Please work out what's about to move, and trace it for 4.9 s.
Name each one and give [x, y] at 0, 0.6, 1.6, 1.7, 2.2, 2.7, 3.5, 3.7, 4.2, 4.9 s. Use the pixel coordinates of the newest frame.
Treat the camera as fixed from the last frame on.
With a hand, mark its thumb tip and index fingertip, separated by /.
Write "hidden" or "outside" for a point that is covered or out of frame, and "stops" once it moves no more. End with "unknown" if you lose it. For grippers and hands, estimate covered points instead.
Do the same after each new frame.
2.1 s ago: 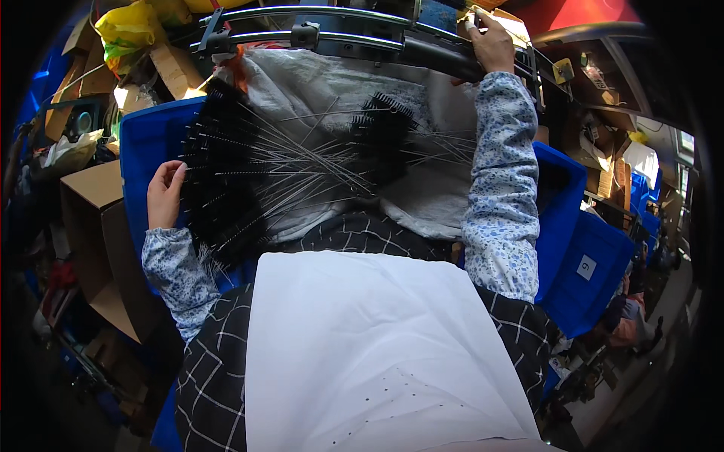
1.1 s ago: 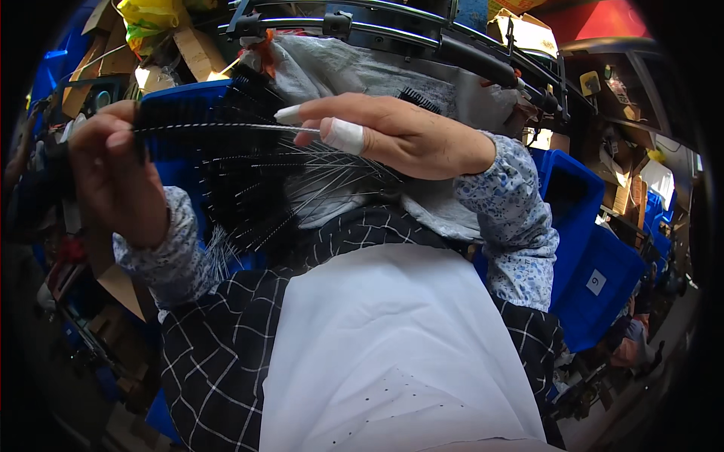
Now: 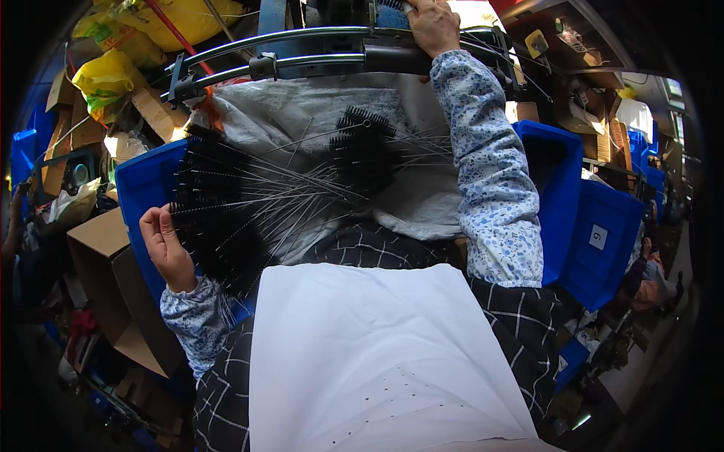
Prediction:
black bristle brush with wire handle: [405, 6] [403, 4] outside outside outside outside [455, 8] hidden hidden hidden
black bristle brush with wire handle: [232, 203] [183, 229] [178, 227] [172, 232] [173, 231] [174, 228] [237, 166] [289, 142] [412, 7] outside
black bristle brush with wire handle: hidden hidden hidden hidden hidden hidden hidden hidden [244, 177] [213, 178]
sliding machine carriage with black grip: [398, 56] [398, 56] [372, 53] [367, 53] [337, 56] [331, 57] [404, 58] stops
left hand: [162, 215]/[166, 211] [105, 256]/[103, 240] [95, 258]/[91, 241] [92, 264]/[89, 247] [91, 267]/[87, 249] [92, 263]/[87, 245] [138, 161]/[143, 145] [197, 122]/[206, 113] [197, 169]/[192, 166] [128, 173]/[136, 168]
right hand: [407, 5]/outside [407, 6]/outside [405, 14]/outside [400, 14]/outside [374, 8]/outside [371, 8]/outside [486, 31]/[482, 27] [447, 95]/[430, 72] [415, 9]/outside [416, 1]/outside

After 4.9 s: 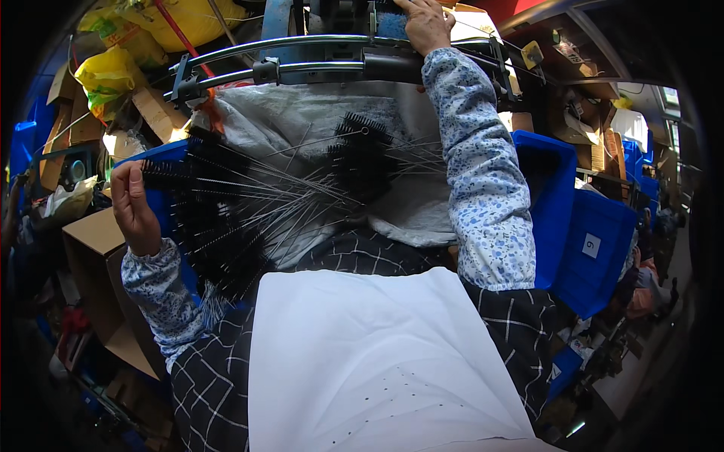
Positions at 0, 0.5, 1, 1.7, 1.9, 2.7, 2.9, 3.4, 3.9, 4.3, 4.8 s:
black bristle brush with wire handle: [400, 6] [403, 7] [370, 1] [374, 1] [416, 5] hidden hidden hidden hidden hidden hidden
black bristle brush with wire handle: [209, 181] [112, 218] [123, 245] [161, 210] [178, 187] [324, 110] [412, 18] [400, 12] [391, 3] [410, 6] outside
black bristle brush with wire handle: hidden hidden hidden hidden hidden hidden [238, 195] [230, 197] [185, 193] [184, 194] [122, 246]
sliding machine carriage with black grip: [397, 67] [385, 67] [352, 64] [355, 64] [399, 64] [395, 65] [395, 65] [395, 65] [395, 65] [391, 65] [351, 62]
left hand: [127, 173]/[135, 168] [56, 236]/[44, 237] [51, 266]/[53, 251] [80, 213]/[81, 197] [84, 196]/[90, 176] [232, 142]/[233, 133] [192, 180]/[187, 177] [168, 186]/[168, 191] [111, 187]/[118, 177] [100, 191]/[109, 181] [49, 264]/[51, 242]
right hand: [409, 11]/[401, 1] [412, 26]/[422, 9] [385, 21]/[394, 4] [387, 22]/[397, 4] [421, 20]/[428, 8] [342, 106]/[333, 96] [415, 22]/[415, 12] [402, 15]/[401, 4] [404, 11]/outside [416, 27]/[427, 9] [383, 18]/[392, 1]

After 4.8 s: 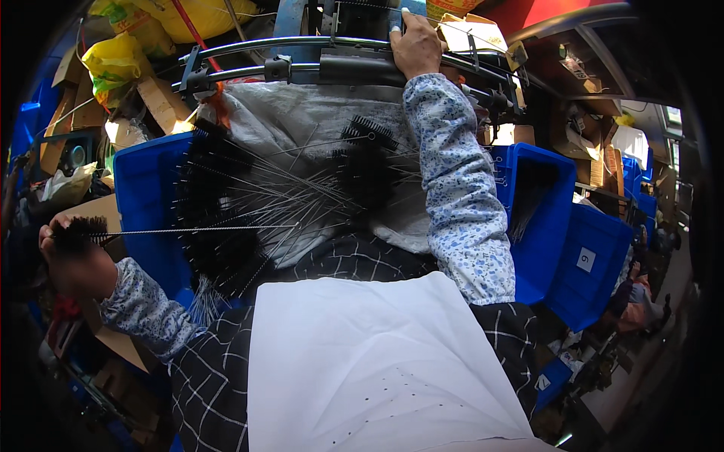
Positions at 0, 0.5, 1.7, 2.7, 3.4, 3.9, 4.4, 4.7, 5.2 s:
black bristle brush with wire handle: [124, 233] [162, 209] [412, 25] [407, 18] [405, 11] [402, 11] [368, 2] [387, 8] [433, 19]
black bristle brush with wire handle: hidden hidden [229, 175] [139, 205] [133, 209] [131, 204] [130, 207] [136, 192] [214, 142]
sliding machine carriage with black grip: [360, 69] [356, 69] [399, 72] [399, 72] [399, 72] [377, 69] [332, 67] [364, 68] [398, 72]
left hand: [50, 246]/[54, 223] [84, 200]/[91, 186] [188, 149]/[183, 144] [66, 208]/[70, 193] [67, 212]/[53, 208] [68, 208]/[56, 207] [64, 210]/[54, 205] [77, 196]/[58, 194] [126, 128]/[136, 111]
right hand: [393, 27]/[404, 11] [394, 28]/[404, 12] [415, 27]/[415, 18] [410, 23]/[407, 12] [412, 20]/[409, 6] [411, 31]/[422, 14] [373, 24]/[384, 7] [399, 28]/[408, 11] [457, 29]/[456, 25]

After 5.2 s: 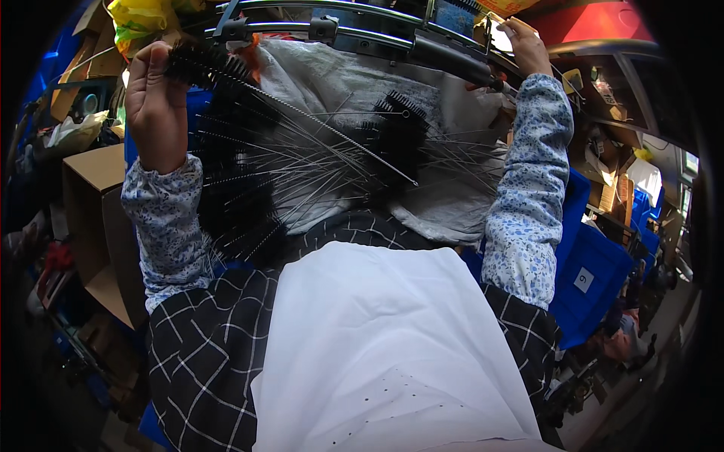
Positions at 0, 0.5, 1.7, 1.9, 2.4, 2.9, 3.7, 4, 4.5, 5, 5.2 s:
black bristle brush with wire handle: [249, 87] [363, 93] [459, 3] [470, 9] outside outside [493, 24] hidden hidden hidden hidden
black bristle brush with wire handle: hidden hidden [155, 102] [162, 125] [151, 127] [168, 113] [281, 75] [381, 96] [466, 11] [464, 5] [477, 9]
sliding machine carriage with black grip: [452, 60] [452, 60] [452, 60] [452, 60] [426, 47] [379, 39] [452, 57] stops
left hand: [153, 57]/[167, 41] [301, 65]/[312, 66] [87, 114]/[88, 101] [85, 124]/[84, 106] [76, 130]/[71, 117] [87, 112]/[86, 92] [187, 41]/[203, 29] [322, 61]/[334, 62] [197, 127]/[194, 138] [200, 123]/[198, 132] [177, 119]/[180, 126]
right hand: [510, 30]/[508, 27] [383, 83]/[374, 79] [468, 9]/outside [482, 22]/[495, 9] [462, 21]/[474, 10] [430, 3]/outside [517, 40]/[512, 36] [397, 93]/[386, 77] [470, 14]/[469, 5] [472, 10]/outside [483, 29]/[500, 14]

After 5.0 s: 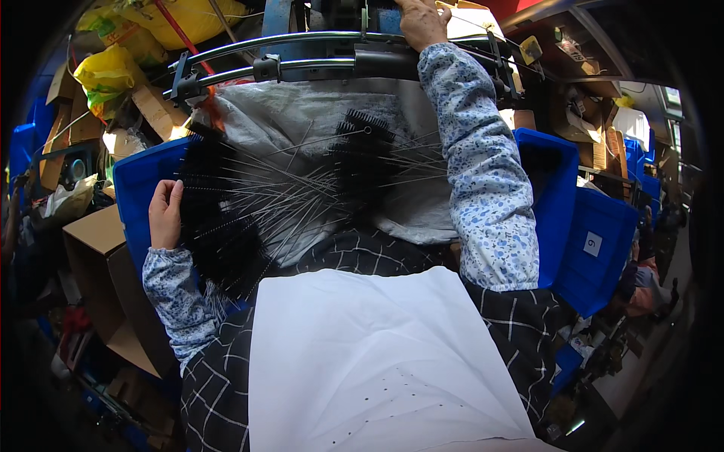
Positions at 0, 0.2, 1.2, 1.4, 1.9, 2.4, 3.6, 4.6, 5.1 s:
black bristle brush with wire handle: [396, 3] [409, 4] outside [377, 1] [426, 8] hidden hidden hidden hidden
black bristle brush with wire handle: [232, 190] [219, 192] [218, 164] [149, 166] [200, 140] [314, 113] [411, 6] outside [419, 4]
black bristle brush with wire handle: hidden hidden hidden hidden hidden hidden [128, 182] [129, 185] [199, 121]
sliding machine carriage with black grip: [390, 61] [391, 61] [319, 65] [352, 64] [393, 64] [393, 64] [389, 63] [330, 64] [400, 62]
left hand: [178, 182]/[179, 191] [157, 183]/[162, 187] [132, 140]/[145, 124] [55, 167]/[66, 145] [102, 142]/[111, 117] [223, 117]/[240, 111] [50, 212]/[51, 198] [57, 210]/[57, 197] [105, 128]/[114, 115]
right hand: [404, 6]/outside [420, 22]/[433, 1] [362, 14]/outside [386, 17]/outside [449, 16]/[447, 13] [335, 95]/[326, 93] [419, 25]/[433, 6] [373, 14]/outside [441, 9]/[446, 5]

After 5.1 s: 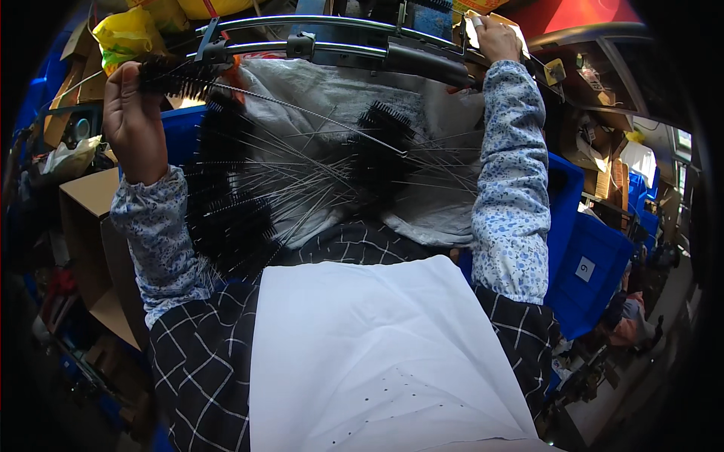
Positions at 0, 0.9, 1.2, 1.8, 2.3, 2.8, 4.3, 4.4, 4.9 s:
black bristle brush with wire handle: [224, 86] [439, 17] [432, 13] [447, 8] [429, 1] outside hidden hidden hidden
black bristle brush with wire handle: hidden [240, 145] [242, 145] [223, 133] [151, 135] [119, 157] [441, 12] [439, 10] [434, 12]
sliding machine carriage with black grip: [427, 63] [418, 61] [418, 61] [417, 61] [398, 55] [353, 51] [426, 62] stops
left hand: [124, 78]/[135, 66] [196, 127]/[191, 132] [189, 120]/[188, 129] [153, 108]/[165, 106] [88, 125]/[94, 124] [49, 169]/[45, 159] [203, 162]/[197, 161] [198, 166]/[194, 167] [181, 178]/[178, 185]
right hand: [476, 19]/[481, 16] [438, 20]/[447, 8] [439, 15]/[435, 6] [450, 25]/[467, 8] [439, 20]/[451, 6] [401, 6]/outside [447, 18]/[449, 10] [445, 15]/[446, 8] [442, 16]/[440, 7]

